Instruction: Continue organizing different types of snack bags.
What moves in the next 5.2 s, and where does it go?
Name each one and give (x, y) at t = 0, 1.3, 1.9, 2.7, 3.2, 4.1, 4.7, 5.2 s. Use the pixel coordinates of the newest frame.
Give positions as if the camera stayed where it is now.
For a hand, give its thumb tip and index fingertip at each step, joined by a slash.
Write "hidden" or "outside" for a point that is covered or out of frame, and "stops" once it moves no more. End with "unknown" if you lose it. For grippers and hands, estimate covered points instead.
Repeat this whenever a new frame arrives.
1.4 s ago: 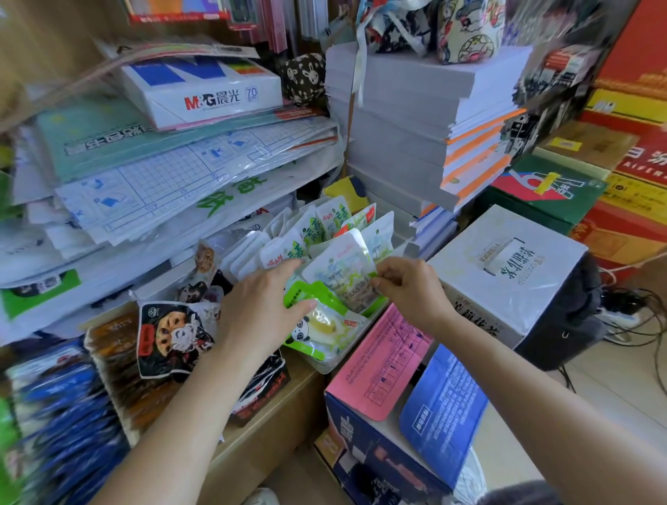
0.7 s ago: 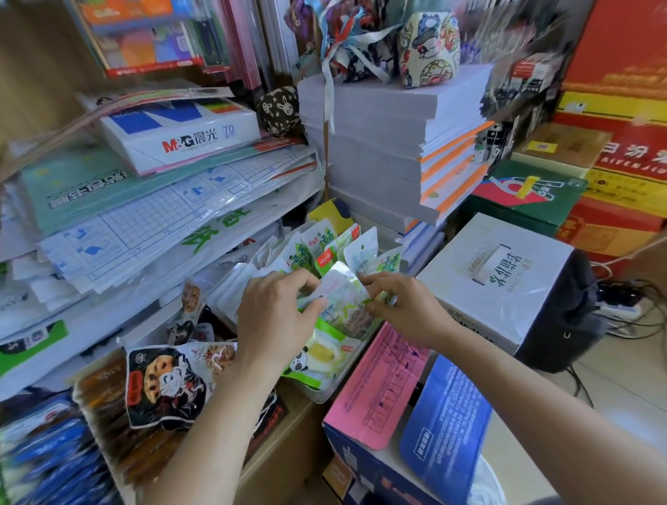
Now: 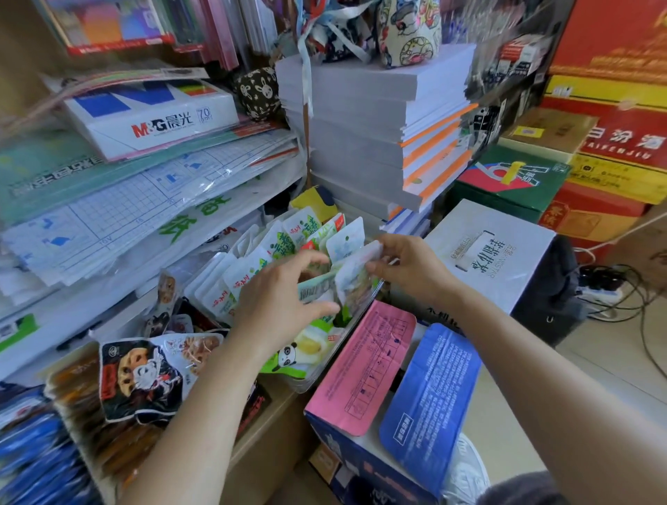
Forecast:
white and green snack bag: (355, 276) (355, 283) (349, 246) (349, 246) (349, 246) (349, 246) (351, 254) (349, 257)
green panda snack bag: (302, 347) (295, 350) (289, 351) (290, 341) (273, 345) (280, 352) (278, 336) (257, 322)
green panda snack bag: hidden hidden hidden (345, 203) (309, 290) (300, 330) (296, 324) hidden
left hand: (340, 303)/(327, 265) (284, 305)/(279, 297) (279, 308)/(278, 295) (281, 345)/(267, 270) (267, 294)/(262, 301) (283, 327)/(261, 280) (285, 319)/(259, 265) (359, 292)/(290, 229)
right hand: (369, 265)/(370, 265) (356, 268)/(354, 252) (327, 297)/(330, 299) (361, 211)/(362, 212) (324, 290)/(339, 295) (378, 309)/(366, 255) (338, 263)/(357, 222) (345, 266)/(364, 213)

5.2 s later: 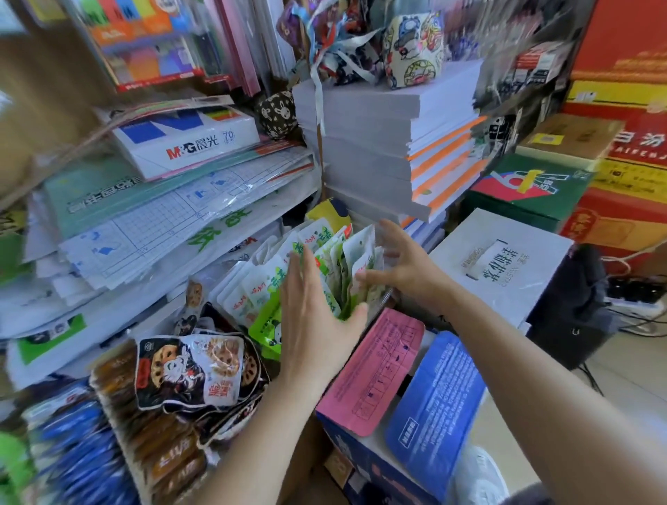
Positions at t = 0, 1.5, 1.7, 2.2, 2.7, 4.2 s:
white and green snack bag: (360, 266) (363, 279) (363, 278) (361, 274) stops
green panda snack bag: (271, 325) (284, 340) (284, 340) (284, 340) (284, 340) (310, 330)
left hand: (366, 299)/(302, 240) (358, 283)/(346, 251) (348, 287)/(326, 244) (365, 276)/(313, 243) (359, 267)/(342, 255) (316, 357)/(270, 324)
right hand: (355, 274)/(375, 224) (362, 279)/(367, 246) (368, 268)/(378, 253) (368, 265)/(380, 242) (365, 252)/(374, 238) (344, 308)/(340, 281)

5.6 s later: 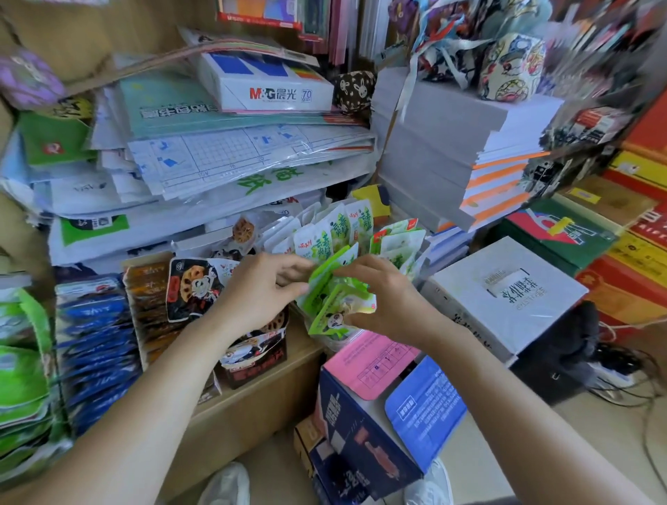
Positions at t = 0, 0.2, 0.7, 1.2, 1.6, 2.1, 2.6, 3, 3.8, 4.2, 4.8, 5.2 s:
green panda snack bag: (325, 279) (323, 278) (331, 298) (337, 302) (330, 298) (345, 316) (380, 289) (375, 272) (341, 285) (333, 289) stops
green panda snack bag: (344, 309) (340, 306) (347, 322) (350, 330) (342, 319) (346, 326) (387, 294) (382, 275) (356, 298) (348, 301) (344, 304) (343, 306)
left hand: (308, 287)/(316, 265) (302, 282)/(308, 272) (303, 277)/(317, 251) (358, 267)/(352, 270) (345, 266)/(337, 271) (350, 274)/(350, 277) (359, 275)/(358, 277) (313, 267)/(315, 269) (313, 278)/(306, 275) (318, 269)/(302, 256) (317, 258)/(314, 262) (327, 259)/(313, 285)
right hand: (342, 317)/(334, 274) (337, 313)/(334, 258) (353, 323)/(347, 286) (353, 332)/(355, 312) (345, 314)/(352, 271) (354, 321)/(356, 302) (404, 287)/(402, 282) (399, 264)/(394, 263) (363, 279)/(365, 250) (352, 281)/(358, 250) (337, 284)/(342, 235) (343, 283)/(338, 233)

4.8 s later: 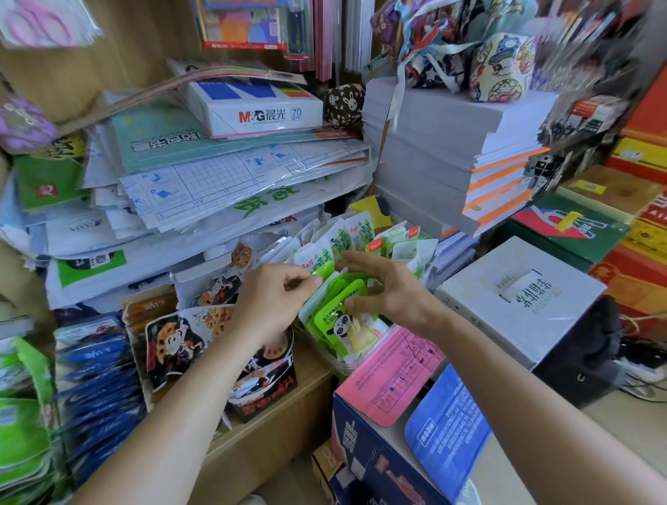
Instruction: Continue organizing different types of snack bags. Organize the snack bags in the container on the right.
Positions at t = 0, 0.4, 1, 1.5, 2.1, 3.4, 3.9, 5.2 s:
green panda snack bag: (351, 325) (351, 328) (335, 339) stops
black lotus root snack bag: (188, 339) (188, 339) (188, 339) (188, 339) (188, 339) (235, 299) (275, 263) (251, 367)
left hand: (319, 279)/(317, 283) (329, 279)/(317, 307) (303, 285)/(313, 277) (243, 235)/(259, 237) (268, 240)/(279, 237) (211, 309)/(211, 278) (230, 361)/(221, 326) (226, 368)/(222, 332)
right hand: (342, 304)/(344, 252) (348, 303)/(339, 251) (354, 313)/(329, 282) (207, 425)/(230, 369) (216, 340)/(219, 348) (257, 307)/(225, 263) (280, 274)/(323, 287) (264, 362)/(261, 320)

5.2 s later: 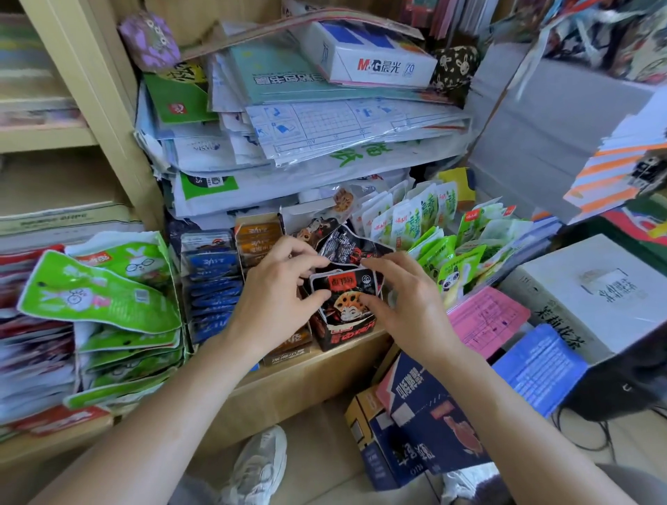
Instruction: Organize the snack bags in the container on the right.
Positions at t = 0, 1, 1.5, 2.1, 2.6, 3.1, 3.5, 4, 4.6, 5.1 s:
black lotus root snack bag: (345, 300) (352, 314) (348, 306) (350, 314) (350, 311) (349, 308) (350, 306) (353, 310) (358, 322) (372, 328)
black lotus root snack bag: hidden (335, 288) (357, 272) (357, 292) (355, 288) (364, 285) (360, 282) (362, 292) (365, 305) (371, 316)
black lotus root snack bag: hidden (361, 284) (359, 278) (356, 272) (345, 246) (365, 253) (364, 255) (345, 278) (345, 298) (351, 305)
left hand: (330, 293)/(330, 262) (324, 279)/(322, 277) (358, 264)/(355, 261) (339, 271)/(352, 247) (325, 244)/(327, 238) (328, 274)/(337, 277) (358, 258)/(358, 218) (345, 280)/(332, 289) (348, 315)/(350, 306) (348, 329)/(353, 323)
right hand: (362, 296)/(364, 259) (385, 317)/(371, 305) (375, 305)/(380, 288) (373, 308)/(372, 293) (368, 309)/(373, 298) (370, 301)/(390, 284) (370, 296)/(370, 262) (371, 299)/(373, 274) (373, 266)/(383, 249) (394, 232)/(386, 220)

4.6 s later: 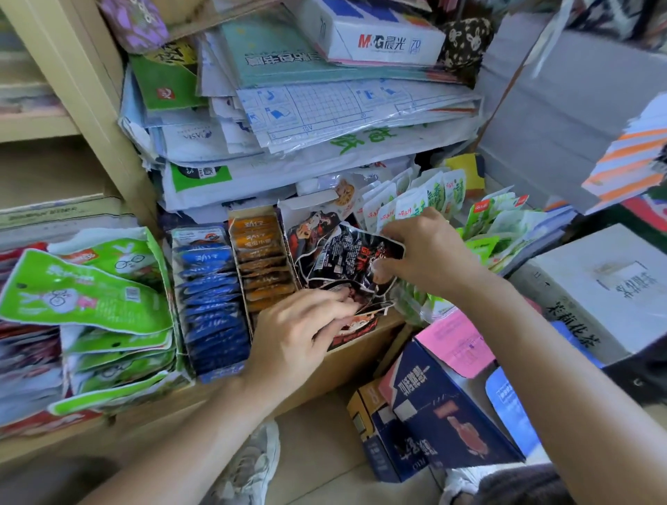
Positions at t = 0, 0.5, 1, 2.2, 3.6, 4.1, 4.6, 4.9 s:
black lotus root snack bag: (357, 322) (372, 329) (353, 329) (354, 315) (349, 315) (357, 313) stops
black lotus root snack bag: (365, 304) (372, 316) (363, 310) (353, 302) (358, 291) (358, 293) (364, 291) (362, 280)
black lotus root snack bag: (344, 296) (351, 304) (343, 303) (347, 290) (360, 288) (356, 287) (360, 283) (360, 274)
black lotus root snack bag: (352, 259) (364, 249) (344, 280) (345, 272) (332, 265) (330, 263) (339, 246) (343, 223)
left hand: (348, 315)/(349, 305) (347, 329)/(353, 323) (344, 318)/(340, 312) (350, 314)/(338, 278) (330, 227)/(342, 201) (323, 262)/(321, 237) (328, 241)/(309, 232) (327, 199)/(316, 181)
right hand: (374, 262)/(386, 243) (396, 227)/(388, 213) (385, 280)/(355, 278) (367, 251)/(363, 226) (359, 303)/(355, 273) (373, 310)/(354, 280) (382, 308)/(363, 283) (376, 295)/(364, 271)

